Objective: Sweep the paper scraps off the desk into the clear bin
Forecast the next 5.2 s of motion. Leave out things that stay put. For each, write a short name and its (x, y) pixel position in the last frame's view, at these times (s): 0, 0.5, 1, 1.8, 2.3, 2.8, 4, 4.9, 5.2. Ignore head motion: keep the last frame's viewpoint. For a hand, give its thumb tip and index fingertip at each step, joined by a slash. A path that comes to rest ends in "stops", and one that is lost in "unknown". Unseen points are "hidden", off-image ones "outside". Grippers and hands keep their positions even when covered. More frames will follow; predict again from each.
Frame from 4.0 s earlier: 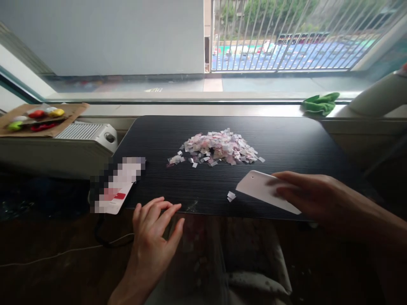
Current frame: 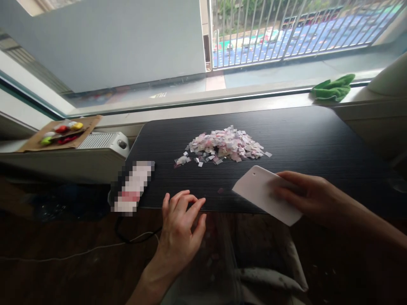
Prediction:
white plastic scraper: (267, 194) (246, 202) (240, 210) (235, 164) (235, 171) (241, 191) (231, 200) (237, 199) (232, 204)
left hand: (198, 213)/(205, 202) (187, 216)/(194, 205) stops
right hand: (274, 189)/(268, 190) (246, 195)/(245, 200) (243, 203)/(239, 204) (240, 163)/(235, 158) (239, 168)/(234, 167) (246, 184)/(241, 185) (233, 194)/(231, 195) (238, 192)/(239, 196) (234, 197)/(230, 196)

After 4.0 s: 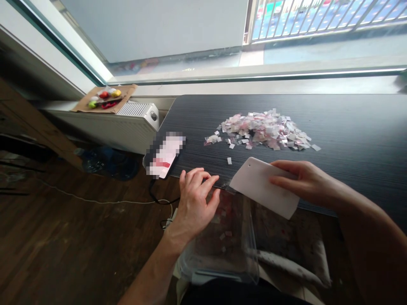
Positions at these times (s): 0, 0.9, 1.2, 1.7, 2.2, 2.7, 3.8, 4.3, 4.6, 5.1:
white plastic scraper: (264, 186) (271, 187) (265, 191) (258, 173) (251, 171) (245, 181) (263, 144) (252, 149) (265, 156) (255, 163)
small white paper scrap: (230, 161) (230, 161) (230, 161) (227, 167) (220, 176) hidden hidden hidden hidden hidden
left hand: (214, 189)/(219, 180) (215, 191)/(221, 181) (215, 191)/(221, 181) (212, 191)/(217, 181) (226, 204)/(228, 205) (214, 187)/(217, 184) (210, 190)/(214, 177) stops
right hand: (268, 181)/(263, 182) (275, 180)/(273, 185) (270, 184)/(261, 183) (264, 167)/(257, 165) (256, 166)/(250, 166) (251, 174)/(243, 175) (275, 147)/(263, 140) (264, 149)/(251, 144) (278, 156)/(264, 152) (268, 161)/(255, 157)

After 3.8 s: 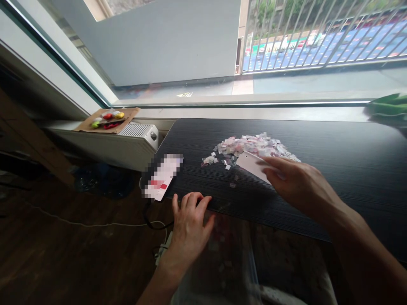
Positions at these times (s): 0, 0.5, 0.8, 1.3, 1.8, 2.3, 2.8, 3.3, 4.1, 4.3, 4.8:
white plastic scraper: (257, 167) (247, 171) (259, 179) (250, 185) (263, 194) (261, 202) (259, 208) (255, 203) (262, 208) (259, 215) (258, 210)
right hand: (268, 170)/(257, 162) (258, 172)/(246, 166) (272, 180)/(258, 175) (263, 185)/(250, 179) (269, 188)/(263, 187) (267, 195)/(260, 195) (263, 200)/(257, 203) (260, 196)/(253, 196) (264, 204)/(257, 203) (263, 207)/(255, 206) (264, 203)/(256, 204)

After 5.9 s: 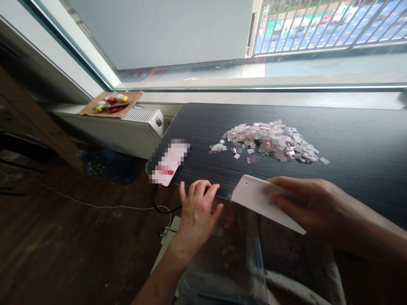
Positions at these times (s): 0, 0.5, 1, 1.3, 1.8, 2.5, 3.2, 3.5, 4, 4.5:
white plastic scraper: (268, 202) (283, 197) (278, 198) (280, 200) (269, 159) (253, 146) (266, 165) (256, 177) (257, 181) (254, 183)
small white paper scraps: hidden hidden hidden (236, 156) (236, 156) (236, 156) (233, 169) (226, 182) (225, 188) (236, 193)
left hand: (216, 202)/(218, 188) (228, 200)/(232, 204) (207, 205)/(211, 210) (178, 178)/(178, 167) (204, 194)/(209, 183) (206, 198)/(211, 185) stops
right hand: (274, 197)/(264, 194) (289, 189)/(278, 187) (289, 192)/(278, 189) (287, 192)/(277, 192) (280, 157)/(270, 152) (265, 145)/(253, 142) (275, 163)/(265, 163) (265, 171)/(256, 171) (261, 174)/(256, 178) unknown

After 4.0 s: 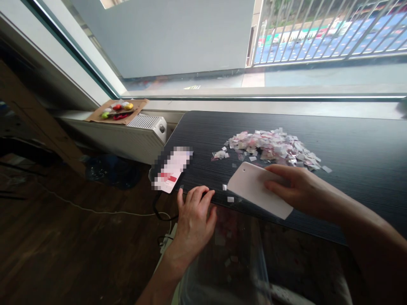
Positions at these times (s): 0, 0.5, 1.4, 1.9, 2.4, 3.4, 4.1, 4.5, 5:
white plastic scraper: (260, 189) (257, 191) (251, 194) (283, 205) (318, 217) (337, 217) (336, 217) (351, 228) (347, 225)
small white paper scraps: (229, 196) (240, 201) (263, 211) (272, 214) (280, 216) (293, 223) (292, 222) (295, 222) (296, 231)
left hand: (208, 207)/(214, 192) (209, 206)/(215, 193) (205, 206)/(214, 193) (206, 206)/(214, 192) (220, 209)/(228, 198) (268, 230)/(282, 222) (270, 234)/(284, 227) (274, 240)/(291, 232) (272, 237)/(284, 231)

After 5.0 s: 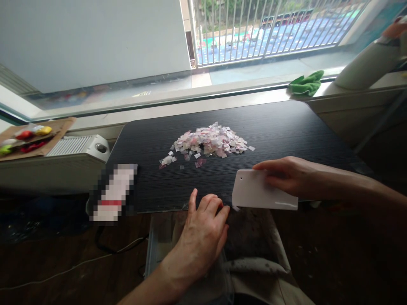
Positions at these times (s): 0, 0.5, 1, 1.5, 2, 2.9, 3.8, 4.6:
white plastic scraper: (265, 190) (226, 192) (130, 197) (153, 196) (176, 200) (239, 151) (203, 182) (220, 195)
left hand: (222, 222)/(230, 212) (185, 229)/(192, 214) (141, 244)/(143, 227) (141, 244)/(144, 228) (147, 241)/(151, 224) (181, 213)/(188, 197) (181, 213)/(186, 198) (176, 215)/(179, 203)
right hand: (267, 177)/(251, 178) (230, 179)/(219, 172) (142, 188)/(131, 194) (162, 181)/(157, 194) (190, 192)/(181, 202) (251, 149)/(238, 144) (219, 182)/(203, 180) (225, 183)/(218, 181)

